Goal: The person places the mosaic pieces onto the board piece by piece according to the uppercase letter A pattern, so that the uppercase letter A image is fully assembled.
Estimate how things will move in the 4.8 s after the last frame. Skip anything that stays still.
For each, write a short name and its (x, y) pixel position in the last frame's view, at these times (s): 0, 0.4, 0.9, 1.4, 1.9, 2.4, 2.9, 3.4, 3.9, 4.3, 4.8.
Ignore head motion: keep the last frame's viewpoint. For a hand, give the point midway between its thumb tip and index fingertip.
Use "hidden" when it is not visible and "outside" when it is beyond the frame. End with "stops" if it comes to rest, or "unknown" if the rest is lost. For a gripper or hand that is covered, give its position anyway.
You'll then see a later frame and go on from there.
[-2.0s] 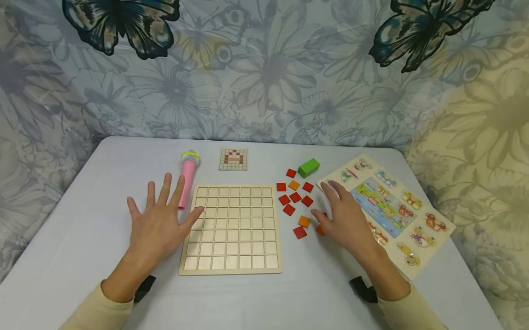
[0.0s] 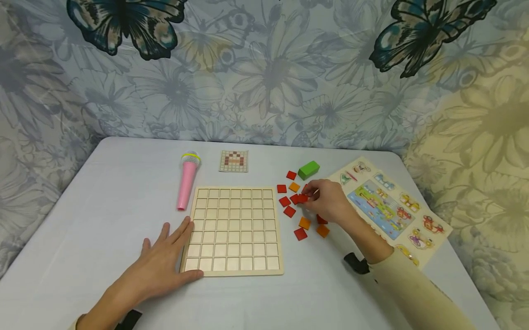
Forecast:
red square mosaic tile: (303, 199) (285, 192) (264, 187) (256, 189) (248, 190) (241, 191) stops
right hand: (311, 201) (294, 195) (272, 190) (264, 191) (254, 192) (248, 193) (247, 193) (245, 194) (246, 194) (253, 190) (280, 187)

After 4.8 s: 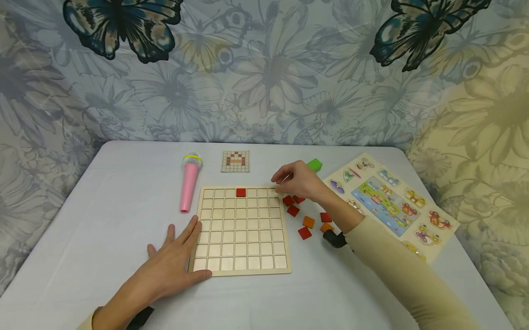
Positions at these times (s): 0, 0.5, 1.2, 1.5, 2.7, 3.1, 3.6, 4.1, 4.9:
red square mosaic tile: (299, 199) (299, 199) (299, 199) (299, 199) (274, 194) (264, 198) (254, 200) stops
right hand: (282, 186) (306, 195) (307, 199) (308, 199) (281, 196) (271, 199) (262, 203) stops

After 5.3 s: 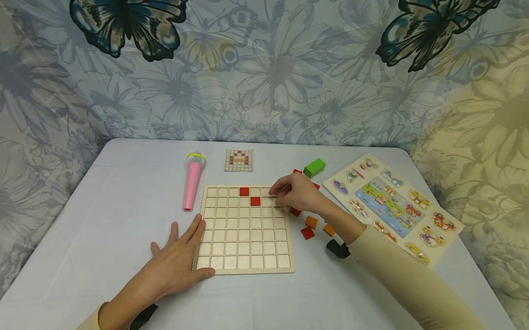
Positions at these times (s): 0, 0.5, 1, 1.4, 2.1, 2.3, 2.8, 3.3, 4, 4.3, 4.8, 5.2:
red square mosaic tile: (291, 201) (291, 201) (292, 201) (293, 200) (288, 196) (282, 195) (267, 196) (247, 199) (235, 200) stops
right hand: (280, 200) (303, 201) (301, 200) (301, 200) (296, 197) (290, 196) (273, 197) (255, 203) (243, 203) stops

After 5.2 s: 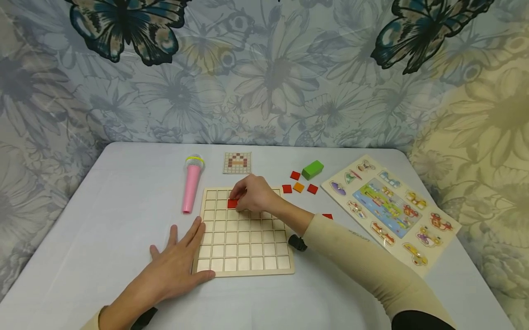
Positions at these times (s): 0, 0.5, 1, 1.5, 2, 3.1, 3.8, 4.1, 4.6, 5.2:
red square mosaic tile: (287, 189) (287, 189) (287, 189) (287, 189) (288, 190) (278, 200) (270, 212) stops
right hand: (242, 206) (264, 195) (290, 189) (293, 190) (294, 190) (283, 202) (276, 213) (275, 215) (273, 215) (282, 208)

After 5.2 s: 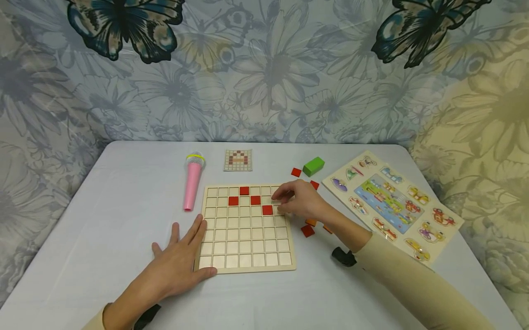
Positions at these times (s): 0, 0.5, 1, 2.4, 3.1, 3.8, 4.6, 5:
red square mosaic tile: (295, 209) (295, 209) (295, 208) (274, 205) (242, 208) (225, 210) stops
right hand: (283, 206) (299, 205) (303, 211) (280, 207) (250, 210) (233, 212) stops

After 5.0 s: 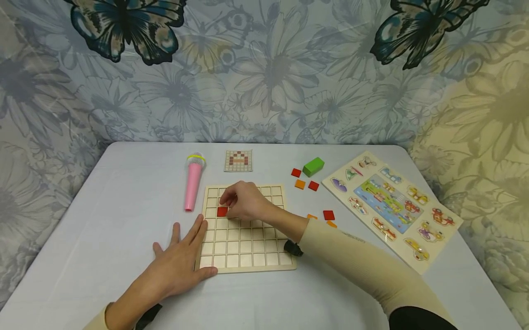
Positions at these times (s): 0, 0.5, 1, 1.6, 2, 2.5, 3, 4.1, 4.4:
red square mosaic tile: (313, 185) (313, 185) (313, 185) (313, 185) (312, 185) (311, 188) (297, 196) (270, 220) (268, 221)
right hand: (232, 213) (260, 202) (304, 190) (320, 187) (321, 186) (320, 188) (306, 198) (280, 222) (279, 223)

